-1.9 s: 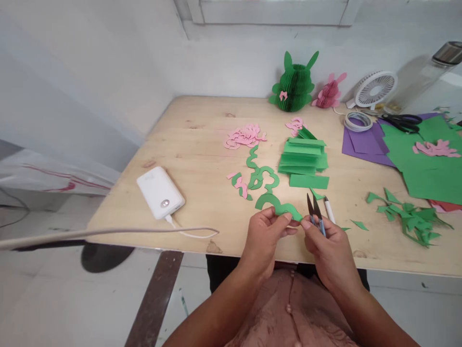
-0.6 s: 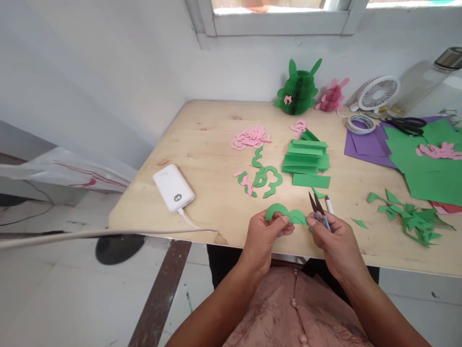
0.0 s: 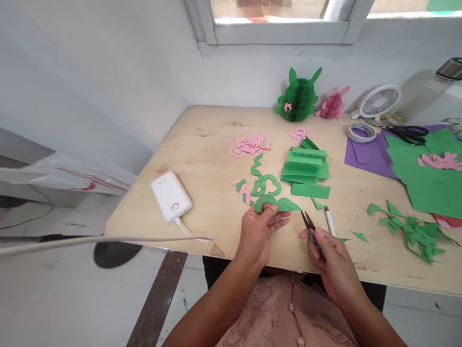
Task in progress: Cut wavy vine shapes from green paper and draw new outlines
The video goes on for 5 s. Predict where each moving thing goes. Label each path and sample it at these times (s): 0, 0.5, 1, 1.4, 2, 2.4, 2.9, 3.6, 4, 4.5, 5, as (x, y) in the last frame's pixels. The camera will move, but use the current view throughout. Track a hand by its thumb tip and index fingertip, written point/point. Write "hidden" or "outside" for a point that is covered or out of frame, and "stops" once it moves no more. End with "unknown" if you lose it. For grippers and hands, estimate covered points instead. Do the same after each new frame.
blue-handled thread snips: (312, 233) (305, 231) (306, 228) (306, 228) (306, 228) (306, 228) (305, 228) (305, 227) (305, 227) stops
left hand: (281, 206)/(271, 211) (287, 204)/(276, 209) (287, 201)/(277, 207) (288, 201)/(277, 207) (287, 201)/(278, 206) (287, 201)/(277, 206) (288, 200)/(278, 205) (289, 200)/(278, 205) (288, 201)/(277, 205) (291, 205)/(281, 207) (296, 207)/(287, 211)
right hand: (314, 229)/(303, 241) (307, 225)/(296, 235) (306, 222)/(297, 234) stops

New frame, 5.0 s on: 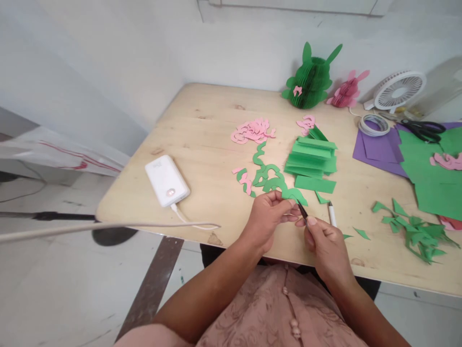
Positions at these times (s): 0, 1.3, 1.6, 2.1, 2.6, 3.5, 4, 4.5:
blue-handled thread snips: (306, 219) (307, 221) (306, 221) (307, 221) (307, 220) (307, 221) (307, 225) (326, 214)
right hand: (307, 218)/(299, 228) (306, 219)/(298, 229) (307, 220)/(299, 230) (308, 219)/(300, 231) (308, 219)/(299, 230) (308, 220)/(299, 231) (308, 220)/(297, 229) (313, 217)/(311, 213)

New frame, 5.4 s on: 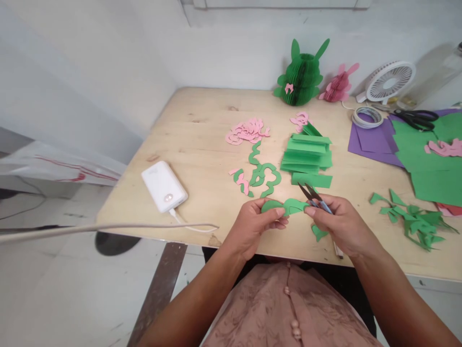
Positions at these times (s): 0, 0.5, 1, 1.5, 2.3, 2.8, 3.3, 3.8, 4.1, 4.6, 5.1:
wavy green paper cutout: (284, 206) (275, 195) (279, 190) (283, 190) (284, 189) (284, 188) (285, 189) (284, 190) (290, 190) (292, 195) (295, 199)
blue-handled thread snips: (317, 200) (313, 211) (302, 215) (300, 212) (301, 213) (301, 213) (301, 212) (305, 213) (312, 205) (323, 197) (321, 195)
left hand: (289, 209)/(284, 211) (282, 199)/(278, 200) (286, 195)/(282, 196) (291, 193)/(287, 194) (294, 193)/(290, 196) (294, 192)/(290, 196) (294, 193)/(290, 197) (291, 194)/(286, 195) (293, 198)/(288, 200) (295, 202)/(290, 202) (301, 207)/(295, 210)
right hand: (304, 208)/(306, 211) (315, 207)/(304, 218) (304, 213)/(294, 221) (302, 211)/(298, 226) (303, 211)/(302, 230) (303, 211)/(305, 231) (302, 212)/(303, 231) (307, 212)/(297, 220) (303, 209)/(300, 207) (308, 202)/(306, 200) (306, 198)/(309, 203)

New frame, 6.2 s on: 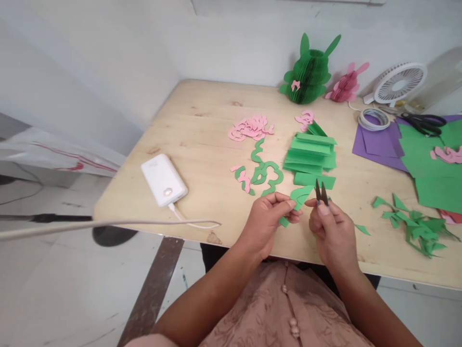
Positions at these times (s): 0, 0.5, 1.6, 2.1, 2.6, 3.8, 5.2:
blue-handled thread snips: (323, 201) (310, 219) (309, 220) (309, 219) stops
right hand: (318, 205)/(309, 205) (312, 218)/(300, 224) (309, 218)/(317, 244) (310, 217)/(317, 242) (309, 216)/(298, 226) stops

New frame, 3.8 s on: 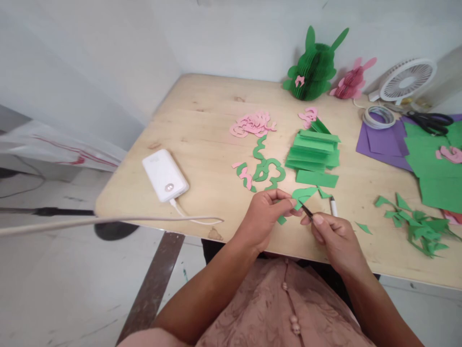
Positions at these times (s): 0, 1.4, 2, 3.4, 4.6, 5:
blue-handled thread snips: (310, 215) (310, 214) (310, 214) (310, 215) (314, 215) (330, 200)
right hand: (311, 216)/(300, 226) (312, 215)/(302, 225) (310, 215)/(301, 226) (311, 216)/(300, 225) (317, 215)/(303, 224) (313, 203)/(316, 210)

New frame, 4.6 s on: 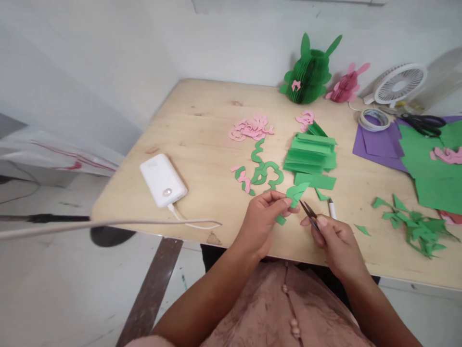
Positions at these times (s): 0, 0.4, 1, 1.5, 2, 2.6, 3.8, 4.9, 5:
wavy green paper cutout: (292, 199) (300, 207) (294, 208) (290, 204) (292, 206) (292, 207) (293, 207) (292, 210) (292, 211)
blue-handled thread snips: (313, 218) (328, 203) (321, 208) (310, 218) (308, 219) (308, 220) (308, 220) (323, 209) (327, 207)
left hand: (294, 200)/(287, 204) (302, 210)/(296, 214) (298, 205)/(292, 208) (294, 200)/(288, 204) (297, 202)/(291, 206) (297, 202)/(291, 208) stops
right hand: (316, 217)/(302, 227) (312, 206)/(314, 212) (324, 206)/(308, 210) (313, 219)/(301, 228) (309, 221)/(299, 230) (309, 221)/(300, 231) (307, 221)/(299, 230) (321, 215)/(309, 214) (314, 213)/(309, 209)

